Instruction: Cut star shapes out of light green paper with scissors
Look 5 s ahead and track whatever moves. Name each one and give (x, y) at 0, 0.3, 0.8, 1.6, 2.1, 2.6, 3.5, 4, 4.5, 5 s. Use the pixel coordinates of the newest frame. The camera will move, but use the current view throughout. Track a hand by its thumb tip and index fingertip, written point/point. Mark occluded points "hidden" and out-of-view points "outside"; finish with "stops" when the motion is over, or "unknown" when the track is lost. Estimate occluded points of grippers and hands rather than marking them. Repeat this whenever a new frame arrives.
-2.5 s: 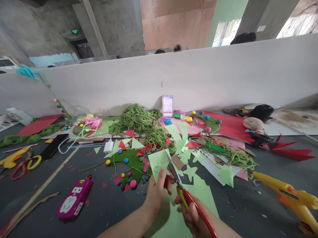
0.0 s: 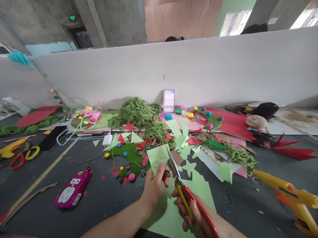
left hand: (166, 159)/(166, 181) (165, 160)/(167, 182) (164, 159)/(167, 180) (167, 160)/(170, 182) (168, 162)/(172, 181) (168, 162)/(171, 181) (169, 163)/(171, 176) (164, 157)/(166, 173) (159, 155)/(159, 177) (160, 154)/(158, 172)
right hand: (187, 198)/(174, 200) (179, 203)/(173, 200) (190, 194)/(174, 203) (188, 193)/(177, 201) stops

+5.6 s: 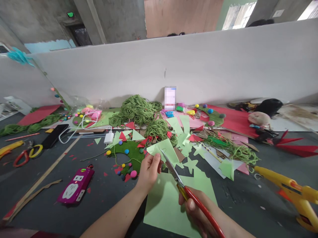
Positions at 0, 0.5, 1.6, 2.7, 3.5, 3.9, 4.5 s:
red and yellow handled scissors: (184, 189) (186, 186) (187, 169) (183, 166) (188, 165) stops
small light green paper piece with star outline: (162, 152) (164, 150) (169, 139) (166, 139) (168, 137) (170, 140) (170, 140)
left hand: (161, 151)/(160, 167) (164, 149)/(162, 163) (171, 140)/(167, 152) (168, 139)/(163, 152) (166, 137)/(162, 150) (167, 141)/(162, 151) (168, 141)/(162, 152)
right hand: (186, 197)/(182, 207) (185, 193)/(183, 203) (191, 172)/(181, 183) (188, 165)/(178, 179) (191, 163)/(181, 177) stops

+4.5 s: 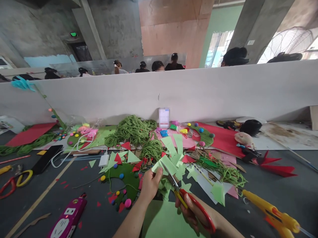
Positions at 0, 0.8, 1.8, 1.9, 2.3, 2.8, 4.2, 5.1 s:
red and yellow handled scissors: (181, 193) (182, 192) (176, 171) (176, 167) (180, 173) (180, 171) (180, 172) (182, 169)
small light green paper piece with star outline: (164, 166) (166, 166) (164, 148) (164, 145) (165, 148) stops
left hand: (162, 168)/(158, 178) (161, 165)/(156, 177) (162, 149)/(163, 153) (161, 147)/(160, 152) (163, 150)/(162, 154) (166, 148)/(165, 153) (165, 150)/(163, 153) (168, 147)/(167, 154)
right hand: (184, 193)/(176, 206) (185, 192)/(178, 205) (176, 168)/(172, 181) (175, 167)/(172, 179) (183, 171)/(172, 182) (183, 170)/(174, 182) (185, 171)/(171, 181) (187, 169)/(176, 181)

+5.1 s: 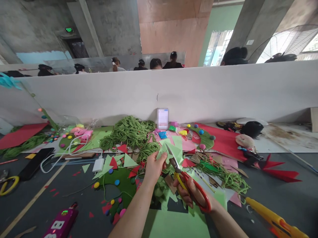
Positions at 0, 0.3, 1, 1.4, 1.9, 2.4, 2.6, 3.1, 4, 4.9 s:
left hand: (168, 152)/(166, 159) (166, 150)/(165, 156) (166, 151)/(165, 159) (166, 151)/(164, 159) (166, 151)/(163, 160) (164, 150)/(162, 160) (166, 151)/(162, 161) (167, 152)/(164, 162) (175, 156)/(171, 164) (175, 156)/(170, 164)
right hand: (188, 177)/(176, 189) (187, 177)/(174, 189) (185, 178)/(170, 186) (185, 180)/(171, 188) (182, 182)/(170, 188) (182, 182)/(170, 188) (182, 181)/(170, 186) (184, 183)/(171, 187) (184, 184)/(169, 185) (188, 185)/(171, 186)

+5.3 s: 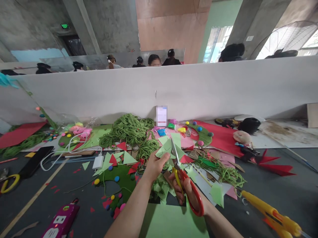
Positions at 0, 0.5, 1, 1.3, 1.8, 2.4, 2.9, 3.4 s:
left hand: (170, 153)/(166, 160) (170, 151)/(165, 160) (166, 147)/(166, 155) (168, 148)/(166, 158) stops

